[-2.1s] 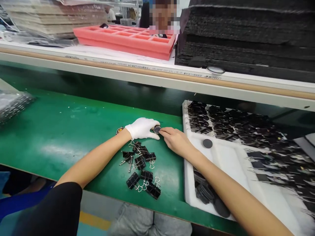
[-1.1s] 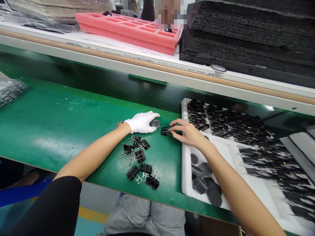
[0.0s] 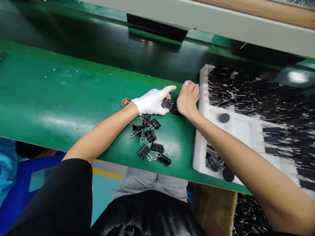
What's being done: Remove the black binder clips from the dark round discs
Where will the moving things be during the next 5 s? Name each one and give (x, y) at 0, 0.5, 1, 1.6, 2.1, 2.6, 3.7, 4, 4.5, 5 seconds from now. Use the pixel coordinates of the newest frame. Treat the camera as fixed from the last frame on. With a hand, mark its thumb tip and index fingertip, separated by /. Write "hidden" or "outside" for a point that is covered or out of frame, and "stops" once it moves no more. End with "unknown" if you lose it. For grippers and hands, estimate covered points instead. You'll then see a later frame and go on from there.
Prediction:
black binder clip: (175, 108) (177, 109) (176, 108) (171, 99) (165, 99) (164, 99) (161, 97) (161, 97) (166, 100) (166, 101)
black binder clip: (156, 124) (156, 124) (156, 124) (156, 124) (156, 124) (169, 129) (175, 105) stops
left hand: (164, 110)/(177, 87) (167, 112)/(180, 88) (168, 112)/(181, 89) (169, 115)/(178, 82) (165, 105)/(172, 91) (167, 105)/(168, 96) (162, 103)/(161, 96) (163, 103)/(163, 96) (167, 107)/(167, 98) (167, 108)/(168, 99)
right hand: (185, 83)/(182, 82) (187, 84)/(183, 83) (186, 83)/(183, 85) (179, 104)/(177, 106) (181, 120)/(174, 120) (170, 125)/(168, 119) (179, 76)/(180, 77) (183, 80)/(180, 81) stops

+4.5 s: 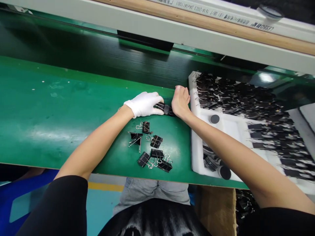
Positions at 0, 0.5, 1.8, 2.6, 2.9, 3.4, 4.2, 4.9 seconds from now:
dark round disc: (167, 109) (167, 109) (166, 106) (166, 107) (165, 106) (164, 106) (306, 160) (302, 156)
black binder clip: (160, 106) (161, 107) (160, 103) (160, 106) (160, 105) (159, 105) (288, 156) (284, 154)
black binder clip: (172, 111) (171, 111) (172, 107) (170, 108) (170, 108) (169, 109) outside outside
left hand: (163, 113)/(162, 104) (163, 113)/(162, 105) (161, 111)/(164, 98) (162, 112)/(161, 103) (162, 112)/(161, 102) (162, 93)/(156, 103) (162, 96)/(159, 95) (162, 98)/(159, 95)
right hand: (178, 87)/(173, 87) (177, 86)/(172, 88) (174, 105)/(170, 97) (175, 83)/(171, 88) (173, 82)/(169, 88) (171, 108)/(166, 100) (310, 162)/(301, 155) (294, 159)/(296, 148)

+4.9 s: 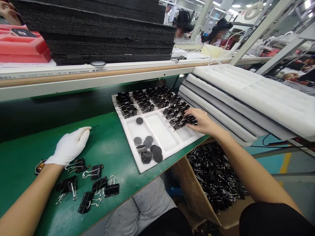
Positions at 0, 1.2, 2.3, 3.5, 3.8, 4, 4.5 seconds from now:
black binder clip: (96, 172) (96, 172) (96, 172) (100, 138) (100, 138) (106, 138) (108, 137)
round watch case with orange circuit: (40, 167) (77, 143) (92, 148) hidden hidden hidden hidden
dark round disc: hidden (137, 142) (92, 146) (89, 144) (89, 144) (89, 144) (96, 143)
left hand: (87, 133)/(89, 129) (88, 146)/(80, 139) (92, 152)/(88, 145) (91, 148)/(89, 142) (91, 148)/(89, 141) (91, 148)/(88, 142) (98, 146)/(94, 140)
right hand: (187, 123)/(183, 116) (139, 142)/(138, 143) (88, 145)/(89, 145) (99, 135)/(109, 139) (78, 120)/(88, 119) (81, 122)/(88, 122) (91, 117)/(95, 119)

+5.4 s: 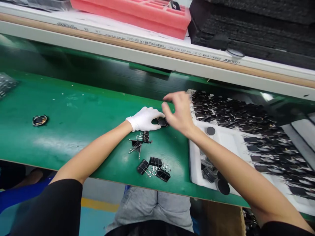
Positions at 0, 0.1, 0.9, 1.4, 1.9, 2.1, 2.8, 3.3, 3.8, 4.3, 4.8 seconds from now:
black binder clip: (167, 122) (167, 122) (169, 121) (164, 121) (153, 120) (157, 122) (161, 121) (163, 120) (157, 116) (155, 120) (249, 150)
black binder clip: (146, 136) (146, 136) (173, 134) (176, 129) (172, 123) (171, 124) (173, 124) (173, 123) (166, 118) (165, 126) (286, 156)
dark round disc: (162, 122) (162, 122) (163, 122) (165, 128) (158, 123) (162, 123) (167, 122) (168, 122) (162, 116) (161, 122) (268, 152)
left hand: (159, 126)/(162, 119) (156, 124)/(157, 121) (162, 125)/(164, 119) (158, 125)/(168, 120) (151, 124)/(149, 118) (155, 126)/(158, 116) (160, 123)/(160, 119) (161, 124)/(162, 118) (158, 110)/(157, 115) (160, 113)/(150, 119) (158, 113)/(157, 114)
right hand: (162, 105)/(161, 102) (146, 131)/(146, 126) (178, 131)/(174, 132) (181, 126)/(177, 127) (173, 118)/(174, 122) (174, 100)/(173, 100) (178, 101)/(172, 104) (176, 101)/(171, 106) (166, 115)/(165, 112) (164, 121)/(163, 120) (281, 159)/(270, 153)

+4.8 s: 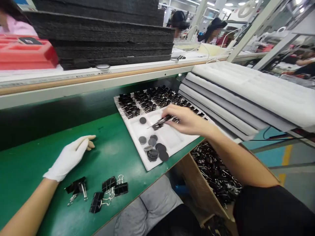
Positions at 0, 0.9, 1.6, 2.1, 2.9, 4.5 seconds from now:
black binder clip: (157, 125) (184, 128) (185, 127) (189, 125) hidden hidden
black binder clip: (168, 119) (194, 123) (195, 122) (202, 121) hidden hidden
black binder clip: (96, 202) (96, 202) (96, 202) (96, 202) (98, 182) (91, 174)
dark round disc: (163, 121) (189, 125) (190, 125) (196, 123) hidden hidden
left hand: (88, 140)/(94, 138) (91, 140)/(95, 138) (93, 140)/(96, 138) (88, 137)/(93, 136) (109, 179)/(104, 165) (62, 161)/(61, 159)
right hand: (166, 122)/(162, 122) (191, 125)/(189, 125) (190, 128)/(186, 118) (213, 116)/(204, 113) (132, 194)/(118, 173) (142, 142)/(138, 139)

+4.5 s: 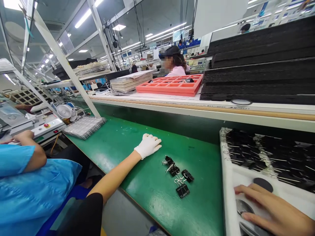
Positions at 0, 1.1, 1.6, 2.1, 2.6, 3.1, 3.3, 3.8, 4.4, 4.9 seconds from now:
black binder clip: (188, 176) (188, 176) (188, 176) (186, 167) (196, 162) (197, 160) (197, 161) (198, 162) (199, 163) (196, 160)
dark round disc: (245, 208) (192, 155) (189, 157) (188, 156) (186, 152) (186, 152) (185, 152) (185, 155) (190, 160) (190, 158)
left hand: (161, 145)/(160, 143) (192, 163)/(191, 146) (193, 165)/(195, 147) (190, 161)/(194, 148) (188, 157)/(191, 143) (187, 156)/(190, 143) (186, 156)/(189, 142) (187, 160)/(191, 144) (195, 167)/(195, 146) (196, 167)/(195, 146)
right hand: (240, 203)/(235, 193) (194, 157)/(194, 155) (191, 159)/(194, 154) (193, 174)/(188, 172) (206, 161)/(194, 160) (207, 160)/(191, 155) (198, 139)/(194, 137) (197, 138)/(202, 137) (201, 139)/(202, 140) (200, 139)/(202, 140)

